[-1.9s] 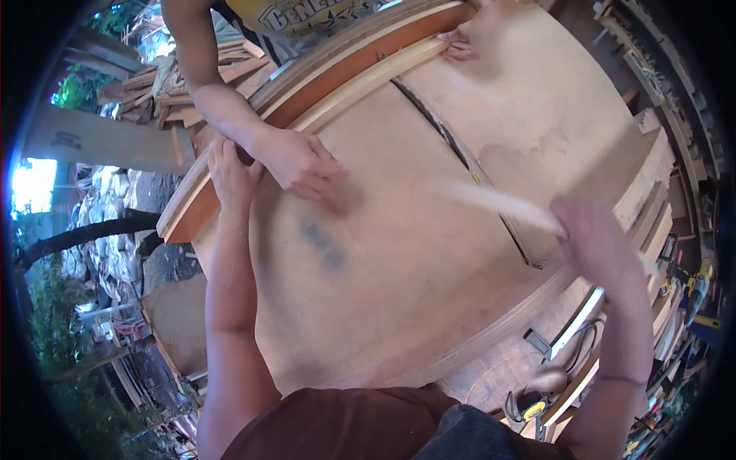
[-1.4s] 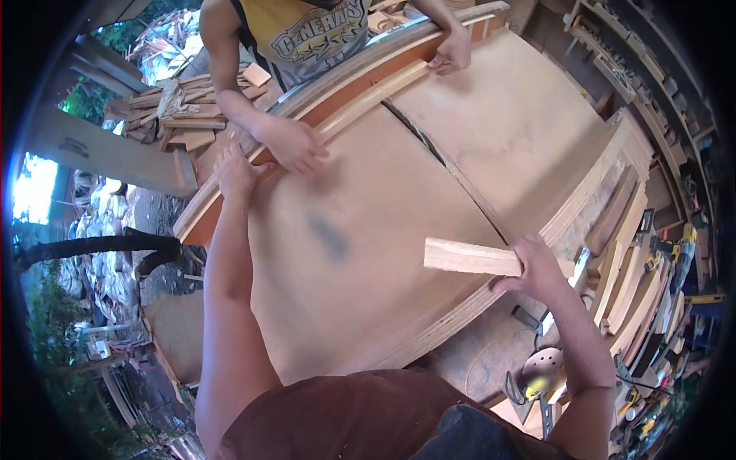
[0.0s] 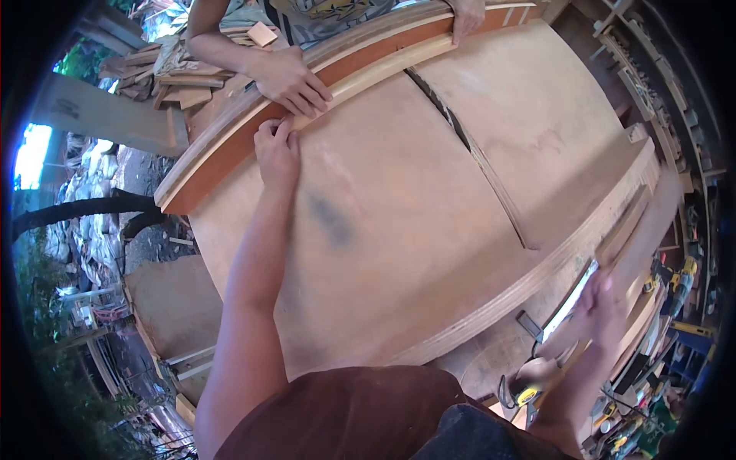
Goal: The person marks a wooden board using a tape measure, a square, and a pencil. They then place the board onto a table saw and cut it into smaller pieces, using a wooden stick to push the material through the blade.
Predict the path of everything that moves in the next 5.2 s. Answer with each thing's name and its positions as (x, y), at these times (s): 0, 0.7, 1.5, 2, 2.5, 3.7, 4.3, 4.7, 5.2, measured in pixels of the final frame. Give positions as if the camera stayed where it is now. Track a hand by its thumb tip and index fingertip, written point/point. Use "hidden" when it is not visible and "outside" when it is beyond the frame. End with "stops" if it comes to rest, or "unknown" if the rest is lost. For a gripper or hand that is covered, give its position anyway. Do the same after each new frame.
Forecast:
wooden push stick: (615, 270) (567, 319) (534, 331) (571, 263) (568, 145) (514, 335) (476, 93) (469, 88) (470, 88)
right hand: (603, 269)/(589, 282) (552, 324)/(542, 333) (536, 314)/(529, 327) (557, 289)/(543, 288) (556, 161)/(552, 185) (544, 306)/(535, 318) (491, 102)/(499, 102) (482, 94)/(491, 93) (484, 94)/(492, 91)

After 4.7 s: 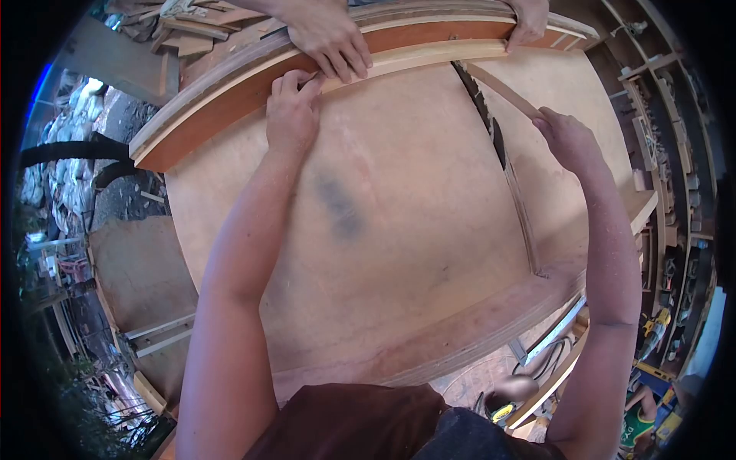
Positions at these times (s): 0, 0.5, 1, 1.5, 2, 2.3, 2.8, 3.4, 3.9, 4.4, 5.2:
wooden push stick: (523, 106) (524, 106) (521, 102) (516, 104) (517, 105) (625, 165) (506, 359) (600, 275) (527, 110) (523, 97) (519, 99)
right hand: (537, 117)/(543, 118) (540, 118)/(543, 115) (537, 113)/(541, 111) (531, 117)/(534, 114) (530, 120)/(532, 122) (621, 197)/(611, 203) (522, 350)/(508, 361) (589, 288)/(573, 293) (542, 122)/(547, 122) (543, 108)/(547, 106) (537, 110)/(542, 109)

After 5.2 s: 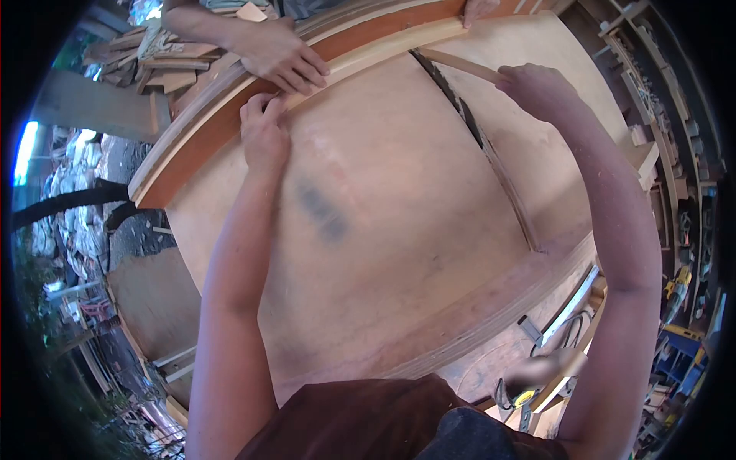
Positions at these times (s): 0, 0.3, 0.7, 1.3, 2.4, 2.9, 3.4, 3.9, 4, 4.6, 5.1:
right hand: (501, 80)/(508, 77) (503, 89)/(508, 90) (504, 96)/(508, 96) stops

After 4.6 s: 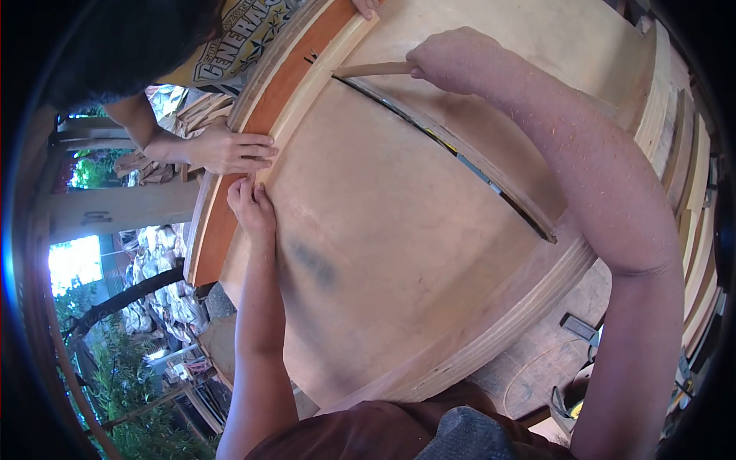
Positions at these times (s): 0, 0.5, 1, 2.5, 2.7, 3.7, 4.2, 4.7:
wooden push stick: (394, 68) (396, 69) (394, 69) (405, 45) (440, 34) (396, 60) (372, 81) (389, 26)
right hand: (419, 70)/(426, 67) (419, 70)/(425, 68) (419, 69)/(426, 66) (432, 52)/(439, 47) (454, 42)/(465, 42) (412, 64)/(422, 60) (401, 73)/(412, 72) (413, 23)/(417, 26)

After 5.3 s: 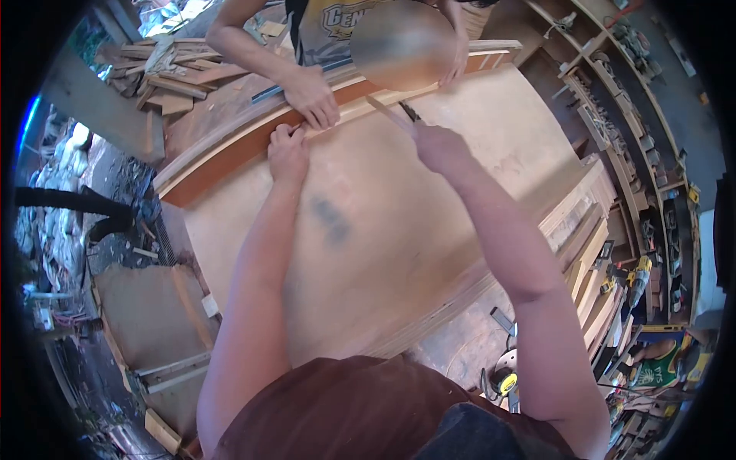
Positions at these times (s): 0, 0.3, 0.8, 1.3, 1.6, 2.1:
wooden push stick: (401, 122) (372, 125) (456, 250) (482, 405) (484, 414) (436, 393)
left hand: (306, 137)/(305, 123) (305, 138)/(304, 122) (305, 137)/(306, 122) (309, 173)/(306, 148) (292, 266)/(283, 239) (263, 319)/(252, 293)
right hand: (424, 133)/(422, 132) (388, 142)/(389, 140) (467, 281)/(473, 275) (477, 422)/(471, 415) (478, 430)/(472, 425) (440, 415)/(436, 413)

